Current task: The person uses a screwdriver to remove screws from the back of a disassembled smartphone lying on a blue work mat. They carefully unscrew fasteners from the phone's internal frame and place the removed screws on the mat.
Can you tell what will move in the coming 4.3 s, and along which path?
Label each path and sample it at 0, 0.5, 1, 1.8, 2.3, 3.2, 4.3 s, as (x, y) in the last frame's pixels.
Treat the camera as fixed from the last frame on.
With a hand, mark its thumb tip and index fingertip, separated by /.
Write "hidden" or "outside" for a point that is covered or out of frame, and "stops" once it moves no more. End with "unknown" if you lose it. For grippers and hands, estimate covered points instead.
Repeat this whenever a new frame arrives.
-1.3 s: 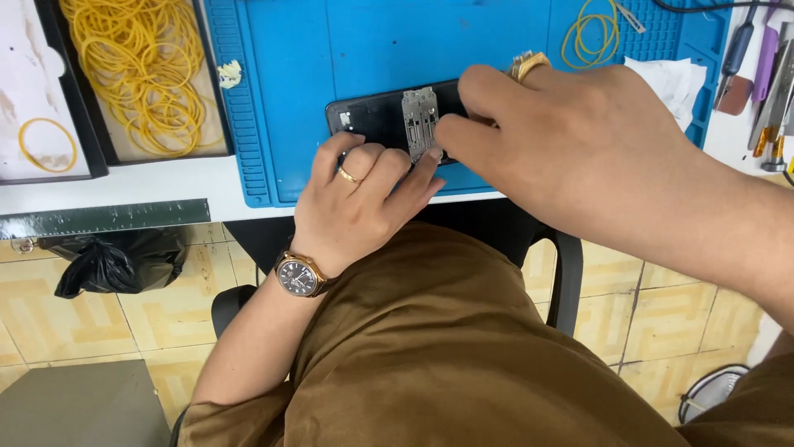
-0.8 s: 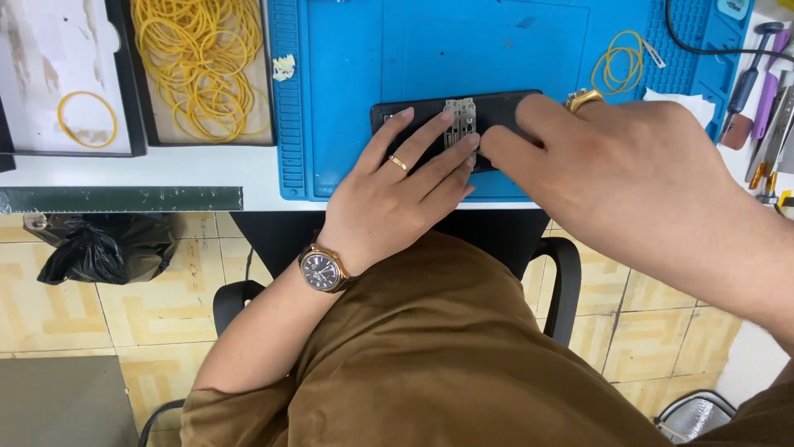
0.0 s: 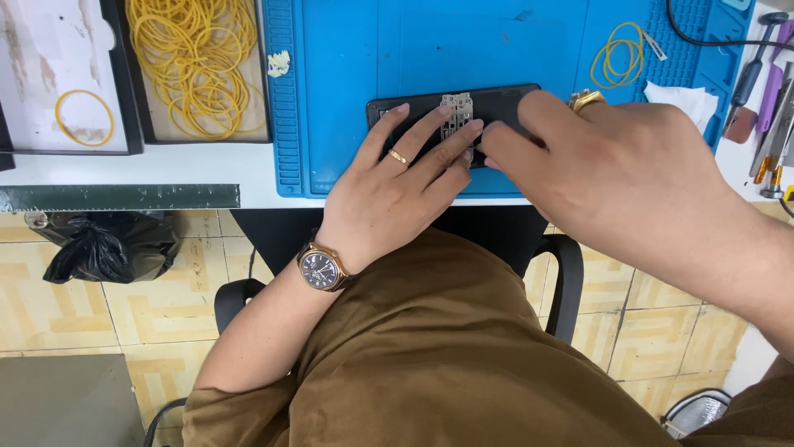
yellow and gold precision screwdriver: hidden hidden hidden hidden (622, 15) (550, 50) (540, 66)
left hand: (462, 165)/(459, 166) (466, 159)/(459, 168) (472, 161)/(464, 165) (506, 173)/(492, 108) (511, 156)/(494, 101) (503, 143)/(478, 110) (510, 149)/(486, 102)
right hand: (547, 131)/(546, 156) (531, 136)/(535, 151) (538, 130)/(534, 172) unknown

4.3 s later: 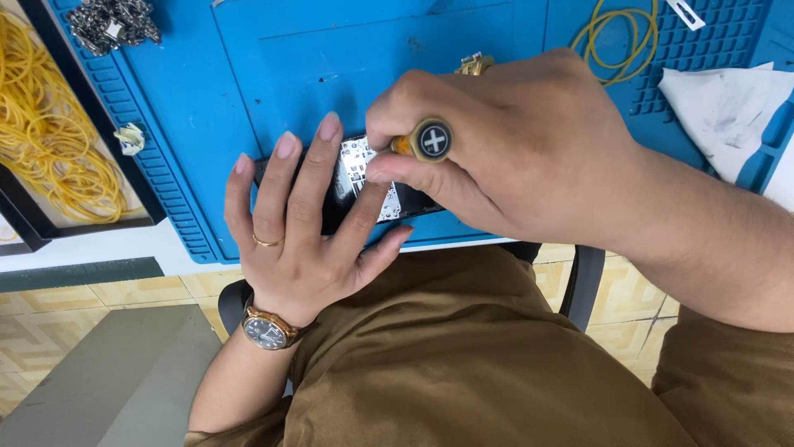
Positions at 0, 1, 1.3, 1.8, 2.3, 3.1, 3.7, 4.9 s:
yellow and gold precision screwdriver: (419, 143) (417, 200) (404, 213) (398, 207) (407, 198) (446, 210) (424, 230) hidden
left hand: (412, 232)/(385, 161) (408, 233)/(383, 176) (405, 235)/(386, 173) (411, 242)/(391, 201) (426, 255)/(395, 206) (426, 306)/(384, 232) (423, 302)/(380, 230) (419, 277)/(384, 206)
right hand: (376, 174)/(388, 138) (389, 156)/(368, 172) (373, 162)/(378, 180) (395, 163)/(376, 171) (397, 156)/(383, 172) (390, 241)/(395, 210) (378, 238)/(386, 222) unknown

